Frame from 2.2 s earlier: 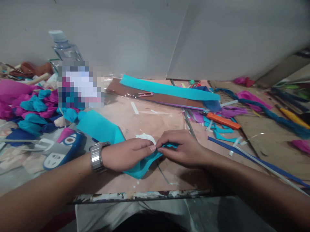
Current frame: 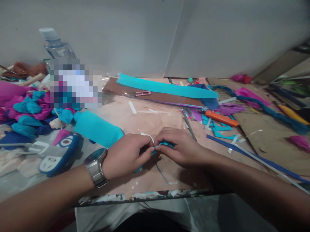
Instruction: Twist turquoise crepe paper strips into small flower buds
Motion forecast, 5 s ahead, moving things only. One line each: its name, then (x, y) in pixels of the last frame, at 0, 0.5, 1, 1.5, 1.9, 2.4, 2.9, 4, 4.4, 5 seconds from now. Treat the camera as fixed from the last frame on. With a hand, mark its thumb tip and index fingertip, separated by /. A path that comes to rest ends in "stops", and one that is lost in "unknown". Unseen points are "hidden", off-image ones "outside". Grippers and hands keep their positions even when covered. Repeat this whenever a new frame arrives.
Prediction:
turquoise crepe paper strip: (111, 135) (112, 135) (112, 134) (111, 133) (111, 134) (108, 129) (138, 125) (135, 119) (107, 127) (99, 128)
left hand: (155, 148)/(149, 155) (154, 150)/(149, 153) (154, 148)/(151, 150) (154, 150)/(152, 153) (154, 153)/(151, 156) (143, 144)/(146, 141) (131, 126)/(135, 124) (128, 118)/(134, 107) (151, 143)/(151, 139) (147, 137)/(142, 140)
right hand: (157, 147)/(154, 148) (158, 149)/(155, 151) (157, 146)/(155, 148) (159, 148)/(156, 149) (159, 152)/(158, 153) (164, 142)/(163, 143) (170, 125)/(172, 128) (168, 122)/(170, 125) (160, 142)/(159, 143) (163, 140)/(163, 141)

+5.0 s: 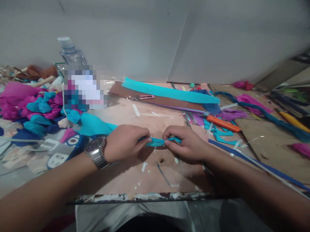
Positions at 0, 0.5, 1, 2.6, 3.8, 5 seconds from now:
turquoise crepe paper strip: (106, 128) (145, 128) (128, 124) (108, 127) (99, 131) (97, 132)
left hand: (151, 139)/(145, 141) (142, 124)/(138, 127) (126, 119)/(124, 120) (99, 102)/(100, 99) (159, 145)/(152, 152) (156, 141)/(155, 149)
right hand: (166, 142)/(166, 143) (180, 124)/(181, 126) (184, 116)/(186, 118) (161, 134)/(162, 137) (160, 144)/(159, 146) (162, 140)/(160, 142)

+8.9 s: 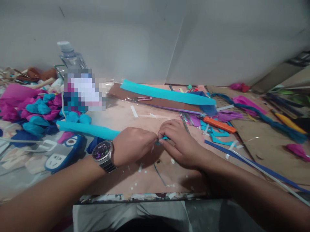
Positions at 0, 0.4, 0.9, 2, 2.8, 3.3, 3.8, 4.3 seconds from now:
turquoise crepe paper strip: (102, 132) (102, 133) (99, 134) (94, 134) (146, 147) (140, 145) (91, 178) (104, 191)
left hand: (154, 141)/(149, 144) (156, 141)/(150, 145) (155, 143)/(153, 146) (151, 142)/(148, 145) (143, 146)/(140, 151) (138, 155)/(131, 159) (73, 171)/(74, 171) (152, 159)/(147, 157)
right hand: (161, 140)/(159, 141) (161, 141)/(159, 142) (161, 142)/(160, 144) (159, 141)/(158, 142) (167, 134)/(167, 135) (181, 116)/(180, 118) (159, 141)/(158, 143) (154, 150)/(153, 152)

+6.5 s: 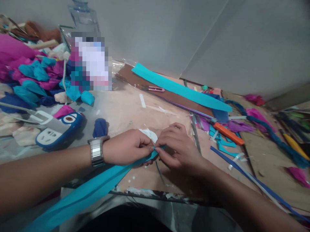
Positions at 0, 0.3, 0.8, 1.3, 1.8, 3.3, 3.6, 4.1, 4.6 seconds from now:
turquoise crepe paper strip: (102, 182) (100, 185) (103, 181) (99, 187) (107, 180) (125, 174) stops
left hand: (155, 150)/(152, 163) (155, 151)/(144, 162) (155, 143)/(150, 153) (157, 148)/(145, 154) (156, 148)/(149, 154) (154, 156)/(155, 163) (156, 156)/(154, 163) (159, 152)/(157, 162) (154, 150)/(147, 157)
right hand: (157, 147)/(156, 149) (157, 148)/(156, 149) (159, 143)/(157, 144) (158, 147)/(158, 148) (160, 147)/(158, 148) (166, 148)/(164, 150) (159, 150)/(159, 152) (159, 149)/(154, 150) (158, 148)/(158, 149)

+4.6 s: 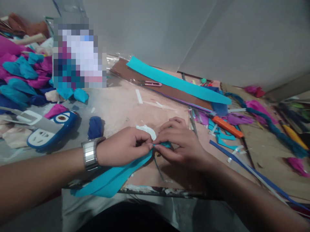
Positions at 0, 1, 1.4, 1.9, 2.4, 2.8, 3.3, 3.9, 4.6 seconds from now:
turquoise crepe paper strip: (120, 174) (117, 179) (120, 175) (118, 177) (118, 176) (121, 174) (107, 175) (111, 177) (110, 180)
left hand: (151, 147)/(144, 154) (156, 149)/(149, 155) (153, 148)/(147, 155) (155, 151)/(145, 157) (154, 150)/(146, 158) (157, 154)/(155, 160) (157, 147)/(154, 160) (158, 155)/(154, 164) (155, 148)/(145, 154)

